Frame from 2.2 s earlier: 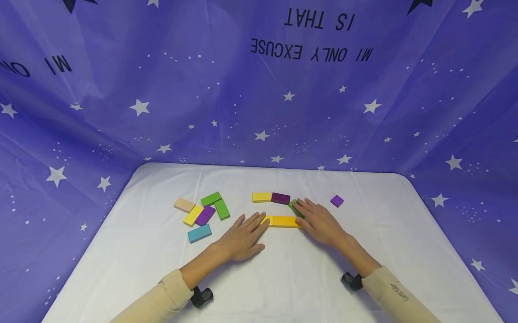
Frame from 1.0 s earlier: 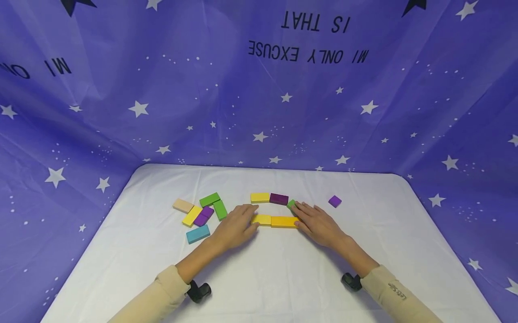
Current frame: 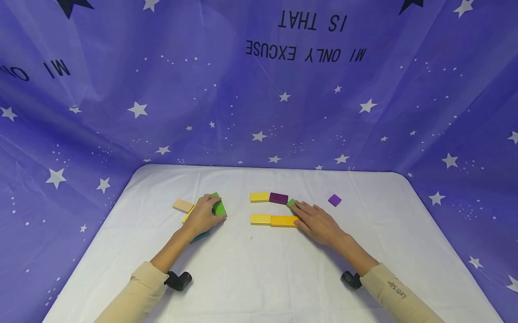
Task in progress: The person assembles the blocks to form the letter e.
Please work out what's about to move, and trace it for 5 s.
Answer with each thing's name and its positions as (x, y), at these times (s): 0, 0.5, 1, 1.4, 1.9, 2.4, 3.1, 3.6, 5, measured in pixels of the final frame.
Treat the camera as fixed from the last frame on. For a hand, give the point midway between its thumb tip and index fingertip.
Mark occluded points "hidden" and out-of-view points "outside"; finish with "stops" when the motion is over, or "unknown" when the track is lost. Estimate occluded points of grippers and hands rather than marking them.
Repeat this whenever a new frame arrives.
green rectangular block: (219, 208) (221, 210) (226, 210) (239, 210) (242, 208) (243, 208) (243, 205) (242, 203) (241, 200)
left hand: (221, 209) (220, 211) (224, 211) (237, 211) (240, 208) (240, 207) (240, 205) (239, 203) (206, 198)

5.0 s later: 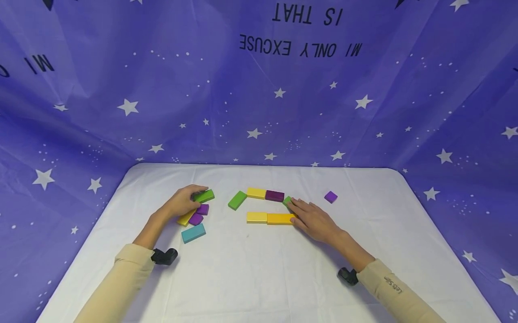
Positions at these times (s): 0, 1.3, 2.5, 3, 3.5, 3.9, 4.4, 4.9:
green rectangular block: (204, 196) (224, 209) (231, 217) stops
small purple square block: (202, 209) (202, 209) (202, 209) (202, 209) (202, 209) (207, 212) (221, 209) (240, 211)
left hand: (201, 197) (221, 210) (230, 219) (230, 218) (210, 210) (207, 212) (223, 210) (241, 212)

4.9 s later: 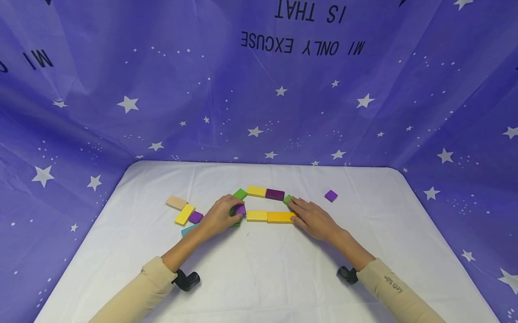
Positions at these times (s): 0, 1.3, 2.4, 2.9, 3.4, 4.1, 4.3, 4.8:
teal rectangular block: (188, 231) (188, 231) (188, 231) (188, 231) (195, 232) (194, 237) (200, 239) (221, 237)
left hand: (241, 210) (243, 214) (223, 216) (197, 225) (195, 234) (191, 237) (197, 239) (218, 240)

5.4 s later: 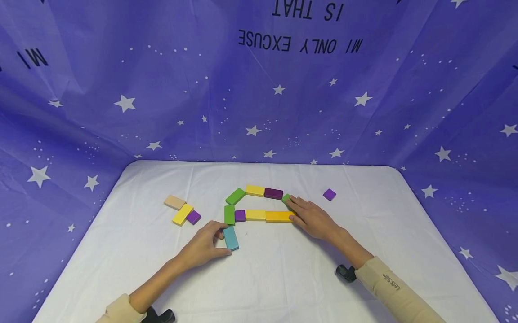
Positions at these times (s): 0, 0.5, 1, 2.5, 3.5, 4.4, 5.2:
left hand: (228, 241) (229, 240) (230, 240) (226, 236) (169, 202) stops

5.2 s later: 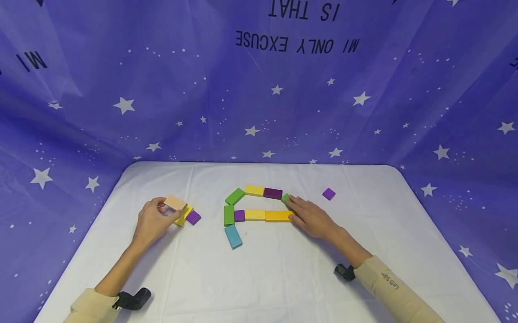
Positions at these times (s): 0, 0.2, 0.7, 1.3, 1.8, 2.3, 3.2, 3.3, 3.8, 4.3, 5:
natural wood block: (175, 203) (188, 209) (224, 232) (240, 251) (249, 259) (250, 259) (250, 257) stops
left hand: (170, 206) (183, 212) (219, 237) (237, 257) (240, 262) (241, 263) (243, 258) (244, 258) (243, 256) (243, 256) (239, 249)

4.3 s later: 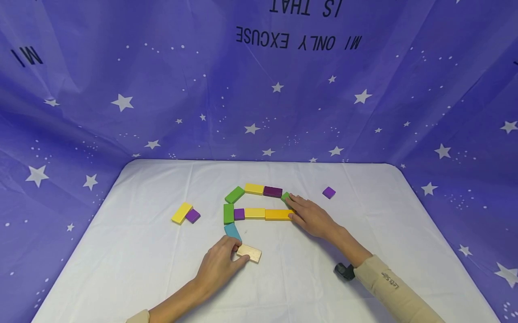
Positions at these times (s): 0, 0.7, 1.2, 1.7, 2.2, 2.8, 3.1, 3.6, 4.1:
yellow rectangular block: (181, 213) (181, 213) (181, 213) (181, 212) (186, 207) (240, 227) (265, 244) (275, 250) (274, 252)
left hand: (243, 255) (239, 248) (189, 210) (176, 215) (182, 211) (238, 231) (261, 247) (272, 252) (270, 255)

